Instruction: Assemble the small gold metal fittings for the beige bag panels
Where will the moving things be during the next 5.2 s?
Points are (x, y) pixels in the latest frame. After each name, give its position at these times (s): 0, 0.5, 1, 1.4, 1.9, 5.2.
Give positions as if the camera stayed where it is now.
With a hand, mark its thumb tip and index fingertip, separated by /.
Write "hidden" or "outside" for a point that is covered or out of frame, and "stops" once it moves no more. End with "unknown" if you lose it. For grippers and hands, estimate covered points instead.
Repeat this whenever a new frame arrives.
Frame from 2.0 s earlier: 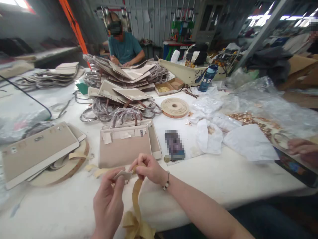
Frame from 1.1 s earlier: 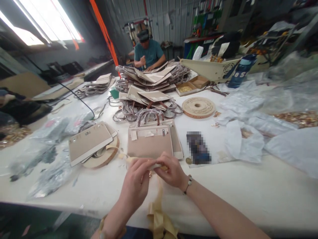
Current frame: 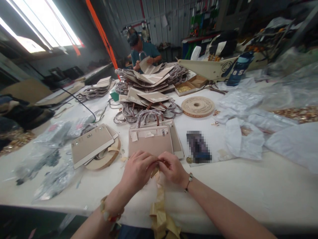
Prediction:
left hand: (156, 162)/(159, 161) (156, 149)/(157, 151) (161, 133)/(158, 129) (161, 135)/(160, 130) (152, 133)/(151, 123) (148, 168)/(148, 167)
right hand: (158, 163)/(157, 166) (158, 155)/(159, 159) (155, 160)/(158, 164) (158, 162)/(158, 164) (156, 162)/(156, 165) (148, 170)/(146, 159)

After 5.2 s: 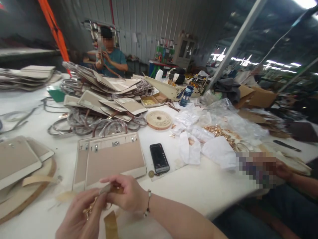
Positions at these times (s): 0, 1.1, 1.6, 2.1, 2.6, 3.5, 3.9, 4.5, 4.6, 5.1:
tape strip with yellow backing: (110, 219) (114, 228) (123, 226) (124, 228) (121, 230) (120, 232) (120, 232) (128, 207) (132, 204) (126, 213)
left hand: (102, 196)/(101, 193) (102, 201)/(106, 198) (99, 197)/(101, 185) (98, 202)/(101, 203) (72, 175)/(70, 175) (100, 146)/(91, 142) (99, 141)/(97, 141) (102, 197)/(101, 189) (94, 200)/(95, 197) (75, 205)/(80, 199)
right hand: (101, 200)/(100, 183) (104, 206)/(93, 191) (101, 197)/(102, 200) (100, 201)/(106, 202) (106, 184)/(104, 192) (103, 192)/(107, 195) (102, 196)/(109, 197) (117, 172)/(118, 173) (115, 175)/(119, 173) (124, 172)/(117, 174)

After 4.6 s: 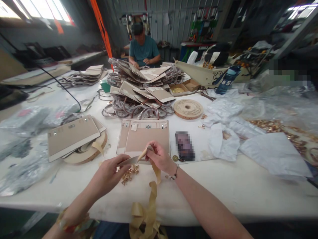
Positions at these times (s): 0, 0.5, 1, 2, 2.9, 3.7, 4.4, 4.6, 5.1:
tape strip with yellow backing: (157, 177) (152, 182) (148, 178) (153, 176) (146, 176) (158, 181) (159, 176) (160, 178) (158, 186)
left hand: (130, 165)/(130, 163) (119, 164)/(121, 163) (94, 156)/(96, 152) (130, 167)/(131, 155) (119, 154)/(121, 155) (106, 154)/(108, 149) (120, 159)/(118, 151) (144, 171)/(140, 160) (139, 164)/(138, 166)
right hand: (145, 150)/(147, 150) (152, 150)/(146, 150) (155, 156)/(156, 151) (156, 142)/(156, 141) (151, 158)/(153, 155) (155, 156)/(155, 153) (146, 156)/(149, 151) (141, 161)/(141, 152) (135, 171)/(136, 160)

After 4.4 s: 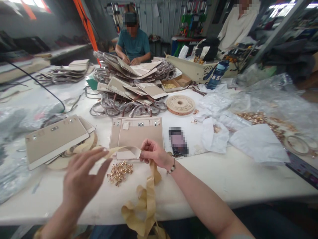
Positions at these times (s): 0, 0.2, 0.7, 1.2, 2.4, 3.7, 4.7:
tape strip with yellow backing: (153, 174) (154, 176) (153, 184) (152, 185) (149, 188) (150, 180) (150, 179)
left hand: (110, 160)/(109, 152) (137, 171)/(133, 160) (132, 164)/(131, 166) (125, 162)/(122, 160) (123, 169)/(131, 160) (135, 156)/(139, 156) (142, 125)/(145, 123)
right hand: (139, 155)/(143, 150) (134, 161)/(134, 152) (128, 171)/(129, 160) (139, 159)/(133, 151) (134, 163)/(128, 160) (140, 143)/(140, 147) (139, 152)/(136, 144)

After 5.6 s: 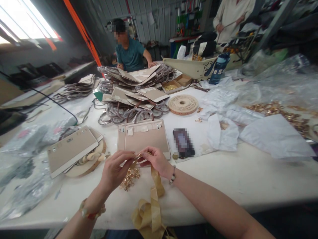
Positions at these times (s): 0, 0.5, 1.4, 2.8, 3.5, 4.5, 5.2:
tape strip with yellow backing: (157, 181) (159, 190) (158, 194) stops
beige bag panel: (147, 137) (147, 137) (147, 137) (147, 137) (148, 136) (137, 92) (137, 92)
left hand: (132, 159)/(135, 159) (127, 161)/(129, 159) (136, 160)/(139, 151) (157, 128)/(156, 120) (155, 115)/(153, 115) (139, 158)/(139, 156) (135, 160)/(136, 157)
right hand: (140, 153)/(141, 156) (141, 164)/(134, 150) (140, 160)/(137, 163) (142, 156)/(140, 158) (138, 164)/(137, 163) (144, 161)/(133, 154) (139, 160)/(137, 156)

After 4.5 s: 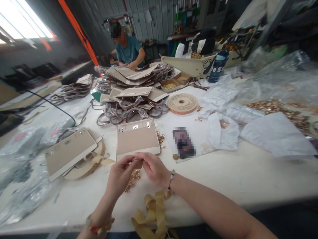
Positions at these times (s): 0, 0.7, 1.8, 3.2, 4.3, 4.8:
left hand: (138, 159)/(139, 157) (135, 162)/(136, 158) (132, 165)/(135, 164) (126, 130)/(119, 127) (135, 162)/(136, 162) (134, 162)/(136, 162)
right hand: (144, 162)/(132, 156) (139, 161)/(137, 157) (134, 167)/(133, 169) (136, 162)/(142, 161) (133, 166)/(136, 167) (132, 167)/(144, 167)

